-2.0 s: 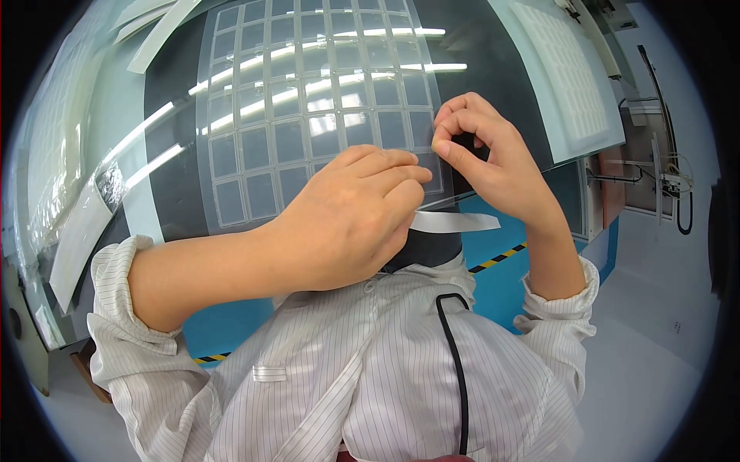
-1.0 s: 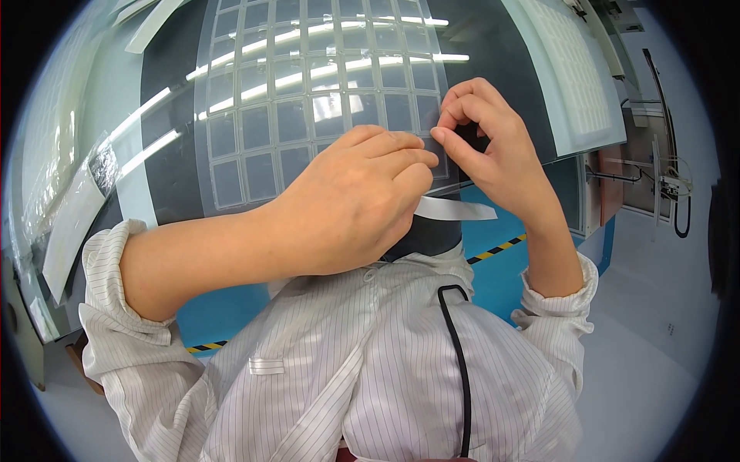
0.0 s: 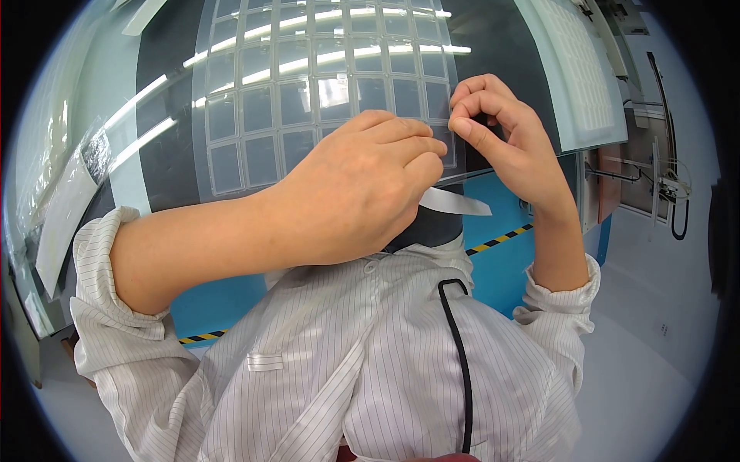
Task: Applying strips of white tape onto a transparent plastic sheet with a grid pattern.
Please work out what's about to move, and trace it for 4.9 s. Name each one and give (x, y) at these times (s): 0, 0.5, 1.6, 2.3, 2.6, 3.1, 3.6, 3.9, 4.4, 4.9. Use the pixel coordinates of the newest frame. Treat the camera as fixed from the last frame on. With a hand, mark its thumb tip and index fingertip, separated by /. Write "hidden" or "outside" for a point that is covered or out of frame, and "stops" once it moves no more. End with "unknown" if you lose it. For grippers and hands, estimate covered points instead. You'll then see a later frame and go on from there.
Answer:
white tape backing strip: hidden hidden (443, 203) (444, 204) (442, 204) (441, 204) (440, 204) (439, 204) (450, 205) (471, 171)
right hand: (456, 125)/(458, 127) (454, 118)/(455, 118) (452, 126)/(458, 116) (460, 120)/(462, 120) (461, 117)/(457, 118) (454, 122)/(460, 118) (461, 118)/(461, 120) (458, 115)/(461, 116) (467, 102)/(471, 100) (472, 140)/(461, 119)

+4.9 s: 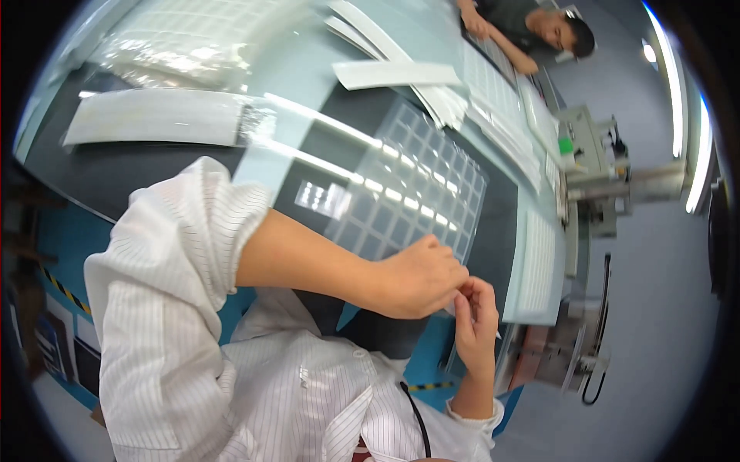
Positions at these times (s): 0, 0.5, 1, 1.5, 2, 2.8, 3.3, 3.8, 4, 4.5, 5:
white tape backing strip: (453, 311) (506, 316) (508, 311) (502, 298) (483, 326) (467, 350) (491, 312) (502, 241) (496, 231) (488, 256) (491, 242)
left hand: (451, 295)/(450, 286) (457, 266)/(449, 259) (454, 263)/(445, 260) (444, 264)/(438, 259) (436, 271)/(433, 265) (432, 283)/(431, 275) (436, 260)/(434, 252) (432, 221)/(424, 219) (424, 219)/(417, 219) (420, 256)/(421, 251) (425, 245)/(422, 239)
right hand: (459, 295)/(459, 281) (469, 273)/(473, 269) (465, 269)/(470, 267) (457, 262)/(464, 261) (446, 286)/(455, 283) (438, 297)/(449, 297) (452, 271)/(461, 269) (449, 225)/(460, 219) (441, 223)/(453, 215) (440, 259)/(451, 248) (441, 242)/(452, 234)

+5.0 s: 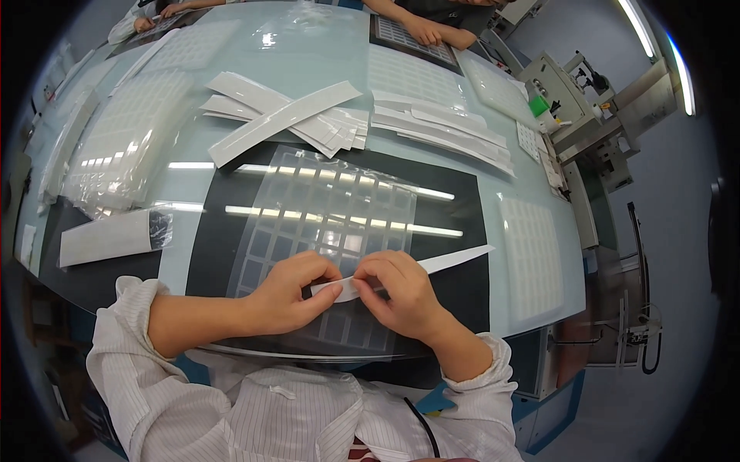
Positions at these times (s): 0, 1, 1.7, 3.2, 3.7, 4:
white tape backing strip: (424, 266) (374, 346) (402, 325) (399, 328) (398, 328) (404, 332)
left hand: (338, 292)/(336, 285) (342, 334)/(337, 331) (371, 305)/(374, 300) stops
right hand: (360, 282)/(363, 273) (423, 286)/(423, 287) (408, 259)/(411, 261) (409, 262)/(410, 262) (405, 262)/(409, 253) (413, 246)/(416, 241)

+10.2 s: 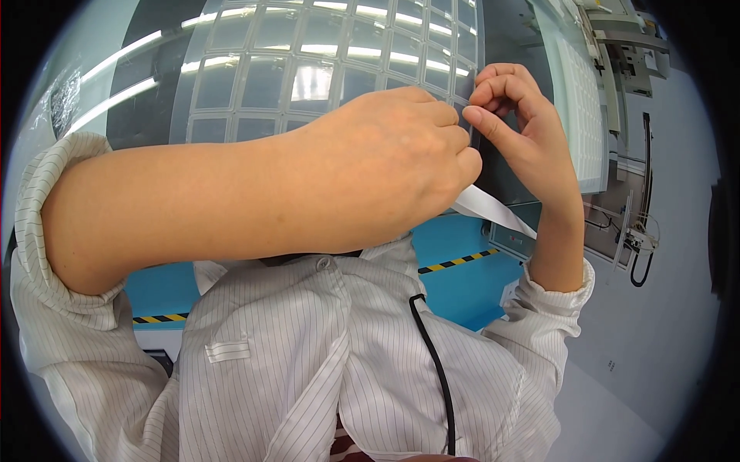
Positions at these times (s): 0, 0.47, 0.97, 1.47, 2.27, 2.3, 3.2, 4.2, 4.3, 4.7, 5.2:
white tape backing strip: (483, 204) (476, 204) (480, 206) (480, 205) (458, 300) (454, 303) (464, 289) (459, 310) (460, 310) (462, 314) (465, 320)
transparent plastic grid sheet: (333, 51) (333, 51) (333, 51) (333, 51) (333, 51) (333, 51) (359, 57) (418, 83) (422, 81) (422, 80) (466, 81)
left hand: (422, 180)/(430, 170) (418, 177)/(424, 167) (417, 177)/(428, 167) (416, 180)/(429, 166) (388, 293)/(385, 281) (386, 295)/(381, 282) (410, 295)/(405, 271) (402, 303)/(403, 283) (399, 302)/(407, 281) (397, 303)/(405, 285) (402, 310)/(403, 293)
right hand: (471, 110)/(477, 107) (468, 102)/(476, 100) (480, 106)/(479, 103) (478, 101)/(479, 100) (529, 176)/(516, 125) (530, 188)/(513, 131) (496, 180)/(483, 134) (521, 198)/(514, 172) (524, 198)/(515, 172) (523, 209)/(519, 169) (570, 175)/(561, 147)

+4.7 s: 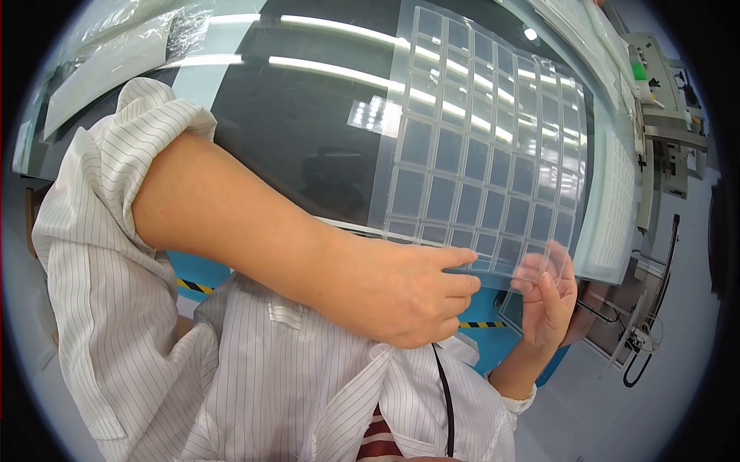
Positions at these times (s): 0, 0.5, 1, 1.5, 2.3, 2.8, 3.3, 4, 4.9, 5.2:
white tape backing strip: (469, 345) (470, 350) (467, 339) (468, 329) (520, 273) (520, 193) (518, 194) hidden hidden hidden
transparent plastic grid sheet: (488, 141) (524, 152) (643, 208) (605, 199) (639, 212) hidden hidden hidden hidden hidden
left hand: (415, 321)/(428, 306) (420, 326)/(425, 310) (419, 308)/(427, 295) (425, 301)/(426, 288) (489, 234)/(487, 224) (498, 125)/(491, 125) (500, 131)/(494, 128) unknown
right hand: (541, 271)/(545, 237) (588, 251)/(586, 226) (635, 272)/(636, 263) (616, 260)/(616, 255) (623, 109)/(652, 96) (548, 51)/(557, 41) (550, 52)/(554, 43) outside unknown

